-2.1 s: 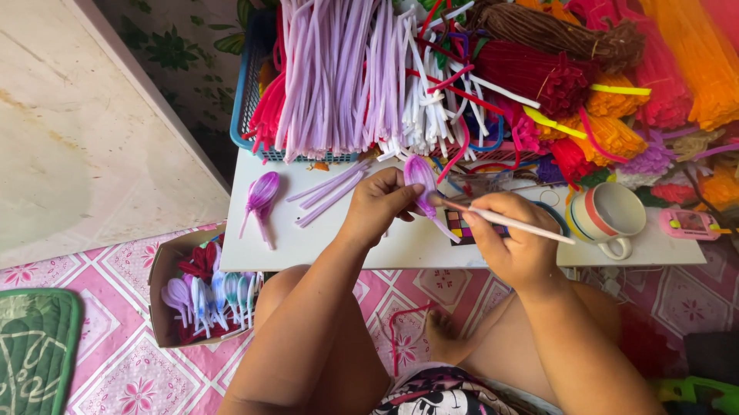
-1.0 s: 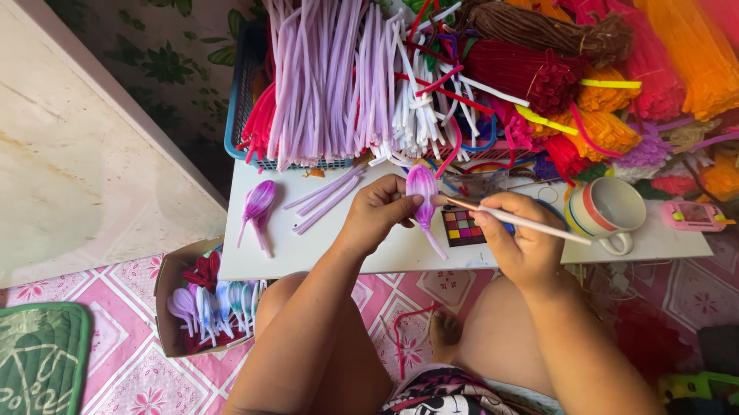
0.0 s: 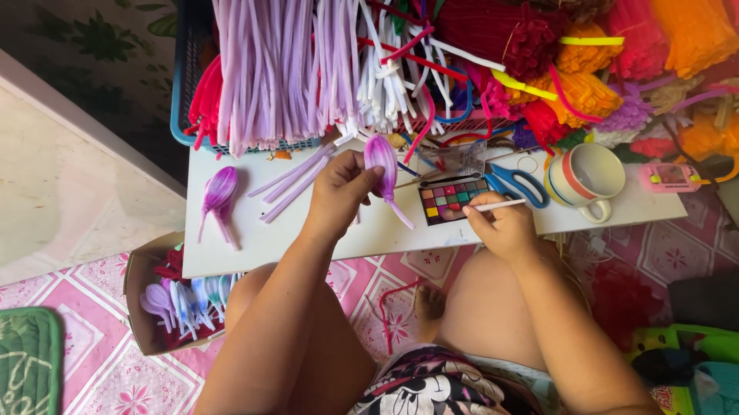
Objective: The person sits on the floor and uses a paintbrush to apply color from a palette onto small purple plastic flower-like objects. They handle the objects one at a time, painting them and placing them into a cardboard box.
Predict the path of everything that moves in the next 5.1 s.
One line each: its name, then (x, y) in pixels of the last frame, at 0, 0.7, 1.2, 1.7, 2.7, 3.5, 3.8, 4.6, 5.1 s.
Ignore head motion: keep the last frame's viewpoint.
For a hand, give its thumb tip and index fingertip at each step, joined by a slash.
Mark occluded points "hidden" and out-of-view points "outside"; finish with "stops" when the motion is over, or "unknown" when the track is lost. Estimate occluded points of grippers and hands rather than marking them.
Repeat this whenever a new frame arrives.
pink-handled brush: (487, 207) (447, 218) (434, 228) (424, 226) (503, 193) (491, 194) (494, 174) (473, 153) (455, 157)
left hand: (380, 172)/(376, 176) (386, 176)/(376, 186) (377, 174)/(371, 185) (377, 175)/(369, 188) (384, 170)/(378, 172) (387, 178)/(386, 170) (390, 183)/(394, 169) (380, 181)/(387, 171) (384, 182)/(387, 166)
right hand: (468, 210)/(472, 206) (417, 213)/(421, 202) (405, 219)/(407, 214) (403, 217)/(401, 216) (486, 198)/(490, 190) (472, 203)/(473, 195) (452, 173)/(456, 159) (440, 146)/(447, 138) (423, 154)/(429, 146)

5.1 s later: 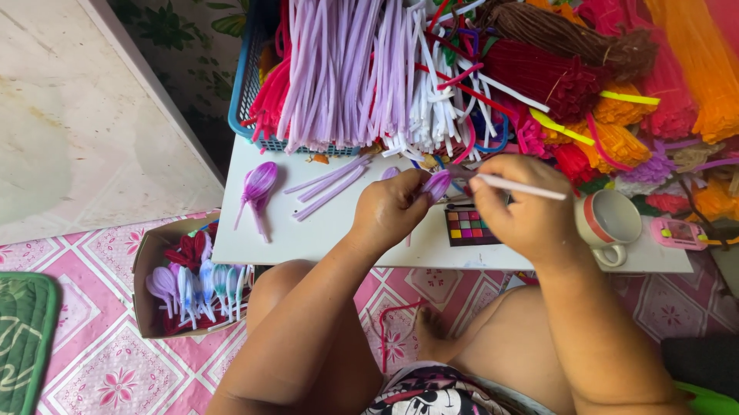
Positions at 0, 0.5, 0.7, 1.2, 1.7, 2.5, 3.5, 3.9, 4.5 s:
pink-handled brush: (505, 183) (492, 196) (522, 182) (503, 221) (498, 220) (498, 187) (515, 189) (496, 213) (481, 195)
left hand: (426, 197)/(429, 184) (425, 198)/(429, 187) (425, 199)/(428, 184) (422, 198)/(426, 188) (423, 199)/(427, 191) (423, 199)/(429, 189) (427, 193)/(430, 186) (424, 183)/(419, 184) (422, 182)/(420, 185)
right hand: (474, 176)/(481, 170) (459, 189)/(465, 184) (491, 177)/(500, 170) (488, 228)/(494, 223) (483, 226)/(491, 222) (470, 182)/(477, 177) (480, 183)/(486, 180) (462, 207)/(467, 201) (455, 190)/(460, 190)

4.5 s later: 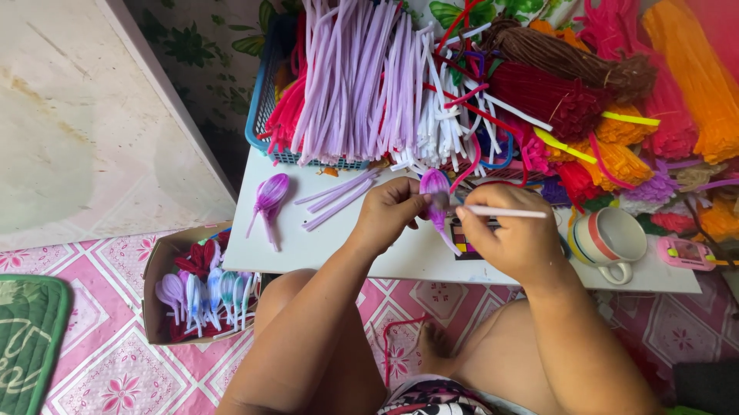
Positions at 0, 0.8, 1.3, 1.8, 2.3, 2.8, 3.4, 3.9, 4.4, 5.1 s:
pink-handled brush: (487, 211) (539, 264) (532, 240) (523, 234) (485, 225) (480, 232) (493, 197) (544, 204) (502, 239) (536, 242)
purple pipe-cleaner petal: (435, 199) (269, 197) stops
purple pipe-cleaner petal: (401, 192) (401, 192) (401, 192) (447, 213) (471, 219) (469, 211) (483, 232) (462, 213) (448, 205) (445, 206)
left hand: (430, 197)/(428, 200) (274, 182)/(265, 184) (378, 210)/(369, 210) (427, 230)/(418, 220) (461, 238)/(459, 230) (456, 227)/(453, 225) (466, 244)/(459, 250) (449, 225)/(442, 229) (439, 216)/(436, 219) (434, 210)/(434, 216)
right hand: (462, 205)/(467, 205) (518, 267)/(517, 266) (505, 239)/(508, 229) (502, 239)/(497, 237) (459, 246)/(464, 245) (464, 234)/(468, 238) (473, 205)/(471, 200) (529, 206)/(515, 202) (488, 243)/(488, 238) (503, 236)/(501, 230)

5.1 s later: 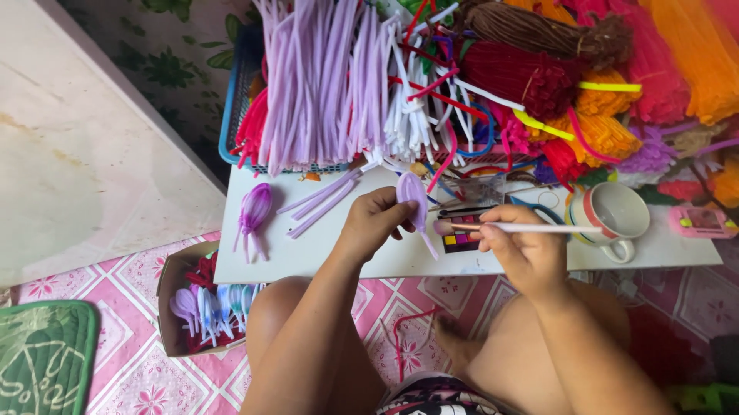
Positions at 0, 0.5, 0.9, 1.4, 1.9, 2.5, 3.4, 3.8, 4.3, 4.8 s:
pink-handled brush: (517, 228) (482, 232) (454, 235) (462, 234) (506, 230) (512, 226) (449, 260) (476, 243) (489, 244) (507, 235)
left hand: (413, 205)/(414, 211) (411, 201)/(411, 210) (410, 201)/(408, 212) (412, 199)/(411, 209) (406, 193)/(404, 197) (407, 194)/(403, 202) (407, 195)/(401, 207) (410, 194)/(405, 204) (418, 197)/(409, 207) (422, 204)/(416, 207)
right hand: (483, 226)/(482, 219) (449, 226)/(452, 221) (429, 233)/(431, 224) (439, 232)/(439, 227) (491, 239)/(491, 231) (491, 228)/(490, 218) (426, 250)/(424, 244) (447, 237)/(449, 228) (458, 232)/(454, 226) (476, 227)/(476, 218)

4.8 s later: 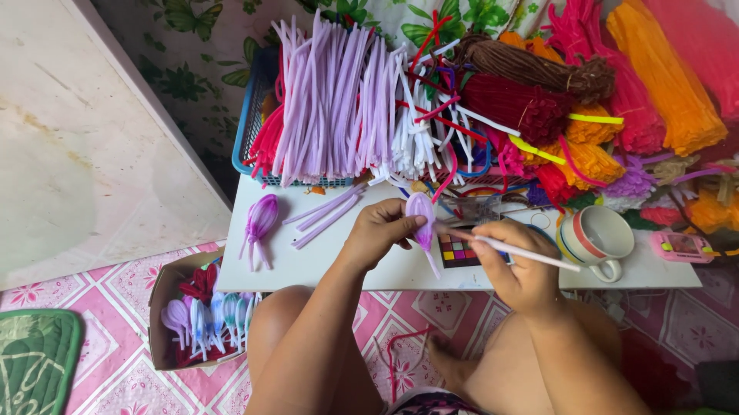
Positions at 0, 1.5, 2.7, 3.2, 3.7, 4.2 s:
pink-handled brush: (507, 248) (511, 232) (480, 236) (498, 215) (486, 205) (477, 204)
left hand: (424, 219)/(418, 222) (421, 230)/(429, 221) (422, 228)/(429, 216) (421, 229)/(430, 213) (418, 229)/(427, 212) (415, 225)/(422, 214)
right hand: (478, 240)/(478, 232) (488, 232)/(494, 225) (467, 243)/(469, 235) (469, 207)/(472, 199) (458, 200)/(465, 192) (451, 201)/(459, 194)

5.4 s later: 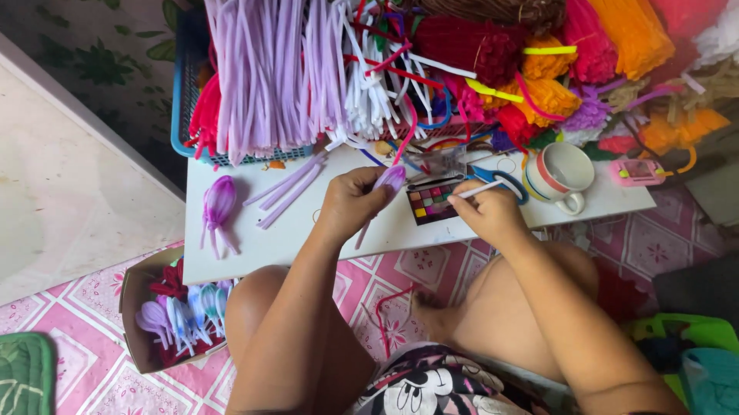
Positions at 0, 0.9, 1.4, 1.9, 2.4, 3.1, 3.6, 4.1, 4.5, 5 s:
pink-handled brush: (470, 193) (484, 160) (456, 156) (466, 162) (466, 167) (449, 171) (459, 167) (457, 190) (456, 188) (484, 167)
right hand: (457, 201)/(457, 197) (445, 166)/(446, 158) (424, 155)/(428, 144) (434, 163)/(437, 153) (435, 168)/(437, 157) (422, 171)/(425, 160) (430, 166)/(435, 156) (446, 197)/(447, 195) (446, 195)/(449, 191) (450, 168)/(454, 166)

